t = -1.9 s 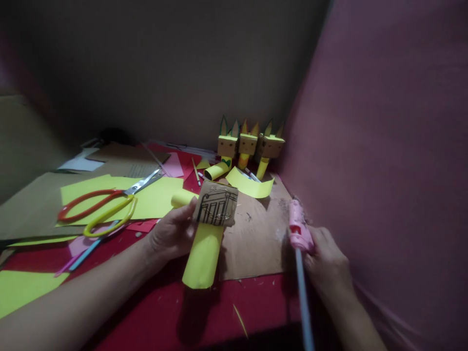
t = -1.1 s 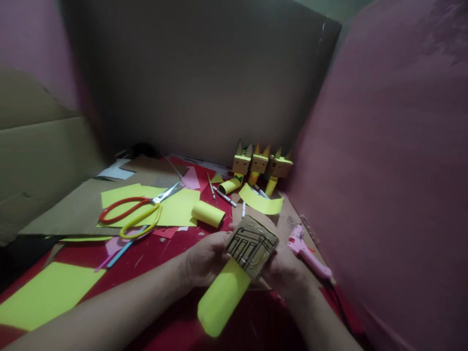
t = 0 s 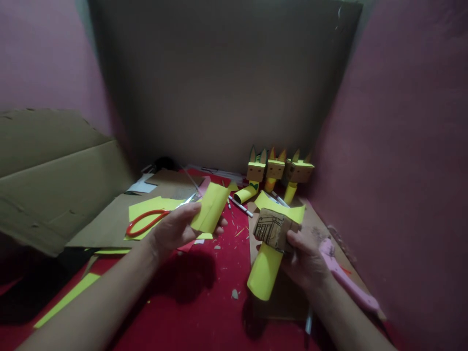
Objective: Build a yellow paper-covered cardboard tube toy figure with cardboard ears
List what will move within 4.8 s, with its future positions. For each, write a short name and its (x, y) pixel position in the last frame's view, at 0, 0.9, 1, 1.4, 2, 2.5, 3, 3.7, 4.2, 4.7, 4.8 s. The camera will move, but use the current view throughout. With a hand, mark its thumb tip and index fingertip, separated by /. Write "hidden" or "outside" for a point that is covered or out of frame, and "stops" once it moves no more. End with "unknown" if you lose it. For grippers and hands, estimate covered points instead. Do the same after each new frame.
yellow paper-covered tube: (210, 208) (228, 230) (229, 231) (228, 232) (232, 236) (231, 237) (232, 239) (237, 229) (235, 232) stops
left hand: (207, 205)/(222, 210) (232, 245)/(238, 226) (233, 248)/(238, 225) (233, 249)/(233, 221) (238, 252)/(236, 228) (238, 253)/(237, 229) (239, 255)/(239, 231) (208, 213)/(218, 188) (243, 240)/(239, 216) (242, 240)/(234, 221) (242, 241)/(234, 221)
right hand: (286, 232)/(276, 222) (290, 231)/(282, 202) (287, 233)/(282, 202) (281, 239)/(281, 201) (279, 244)/(279, 202) (276, 251)/(276, 209) (274, 253)/(275, 210) (278, 239)/(274, 209) (273, 240)/(271, 213) (273, 244)/(268, 216) (273, 244)/(269, 218)

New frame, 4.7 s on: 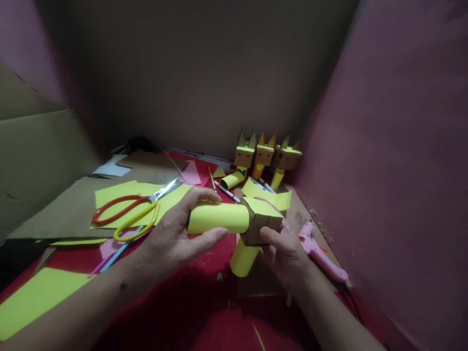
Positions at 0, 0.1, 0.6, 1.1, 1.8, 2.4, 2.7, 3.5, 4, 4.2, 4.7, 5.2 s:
cardboard box with yellow tube leg: (259, 228) (260, 229) (260, 229) (263, 228) (267, 233) (269, 267) (266, 229) (276, 216) (268, 218) (269, 213) (291, 195) (292, 200)
yellow paper-covered tube: (219, 218) (220, 219) (221, 220) (227, 210) (259, 203) (272, 233) (242, 213) (226, 210) (220, 212) (226, 205) (263, 171) (266, 175)
left hand: (227, 225)/(219, 206) (227, 227)/(219, 206) (227, 226)/(218, 208) (217, 212)/(204, 166) (224, 211)/(218, 202) (231, 231)/(229, 205) (234, 234)/(233, 211) (225, 226)/(214, 180) (226, 222)/(216, 193) (215, 202)/(206, 178) (221, 182)/(218, 176) (237, 175)/(234, 169)
right hand: (259, 229)/(256, 201) (260, 229)/(256, 203) (260, 230)/(258, 199) (266, 218)/(257, 202) (277, 208)/(257, 210) (285, 213)/(265, 209) (279, 218)/(273, 207) (264, 234)/(283, 195) (256, 239)/(272, 198) (261, 228)/(274, 194) (287, 196)/(302, 180) (291, 198)/(299, 186)

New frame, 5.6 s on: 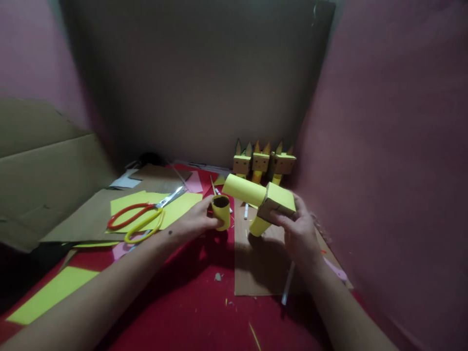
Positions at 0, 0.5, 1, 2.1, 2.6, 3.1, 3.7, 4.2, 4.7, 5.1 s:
cardboard box with yellow tube leg: (274, 206) (267, 211) (260, 211) (226, 218) (226, 219) stops
yellow paper-covered tube: (244, 189) (234, 202) (228, 204) (187, 220) (186, 223) (182, 226) stops
short yellow paper-covered tube: (221, 212) (224, 222) (222, 222) (172, 252) (176, 253) (177, 254) stops
left hand: (225, 223)/(226, 212) (229, 232)/(229, 218) (230, 235)/(226, 223) (183, 264)/(185, 242) (189, 260)/(188, 238) (188, 261)/(187, 238) (193, 259)/(185, 235) (192, 261)/(187, 236) (190, 269)/(190, 237) (193, 263)/(191, 233)
right hand: (270, 210)/(281, 191) (261, 218)/(271, 196) (257, 219)/(263, 189) (226, 231)/(229, 196) (224, 234)/(228, 198) (223, 234)/(222, 199) stops

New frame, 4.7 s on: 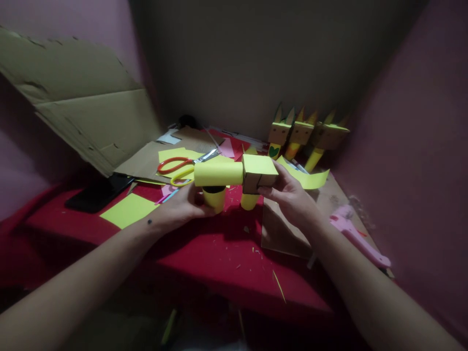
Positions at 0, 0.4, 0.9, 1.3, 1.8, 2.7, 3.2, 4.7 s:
left hand: (222, 212)/(222, 189) (225, 208)/(223, 185) (227, 210)/(223, 189) (228, 203)/(218, 185) (224, 206)/(219, 189) (230, 205)/(221, 184) unknown

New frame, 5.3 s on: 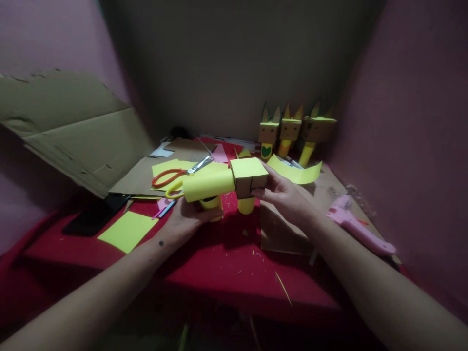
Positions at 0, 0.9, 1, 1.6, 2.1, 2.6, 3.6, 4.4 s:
cardboard box with yellow tube leg: (248, 180) (252, 180) (253, 179) (217, 211) (225, 214) (224, 215) (253, 181) (249, 181)
yellow paper-covered tube: (208, 184) (220, 184) (221, 183) (197, 192) (203, 189) (203, 190) (215, 184) (210, 185)
left hand: (226, 208)/(216, 191) (223, 212)/(218, 191) (223, 213)/(219, 190) (219, 213)/(219, 194) (220, 206)/(217, 194) (221, 219)/(214, 198) (218, 217)/(212, 191) (221, 214)/(212, 197)
right hand: (251, 193)/(250, 155) (254, 193)/(252, 166) (254, 194)/(251, 172) (210, 204)/(184, 166) (214, 194)/(194, 178) (218, 199)/(194, 176) (248, 209)/(244, 195) (255, 200)/(252, 154)

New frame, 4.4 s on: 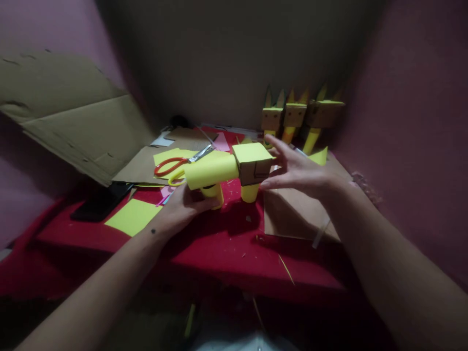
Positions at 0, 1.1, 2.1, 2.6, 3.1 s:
pink hot glue gun: (358, 210) (358, 210) (358, 210) (351, 197) (365, 200)
cardboard box with yellow tube leg: (252, 167) (270, 152) (304, 172) (275, 169) (244, 166)
yellow paper-covered tube: (212, 171) (245, 106) (349, 180) (311, 181) (272, 182)
short yellow paper-covered tube: (212, 196) (207, 189) (231, 188) (242, 188) hidden
left hand: (223, 200)/(214, 184) (222, 197)/(214, 189) (297, 176)/(303, 163) unknown
right hand: (258, 186)/(255, 139) (254, 134)/(252, 127) (318, 137)/(286, 153) (351, 195)/(342, 183) (365, 201)/(357, 190)

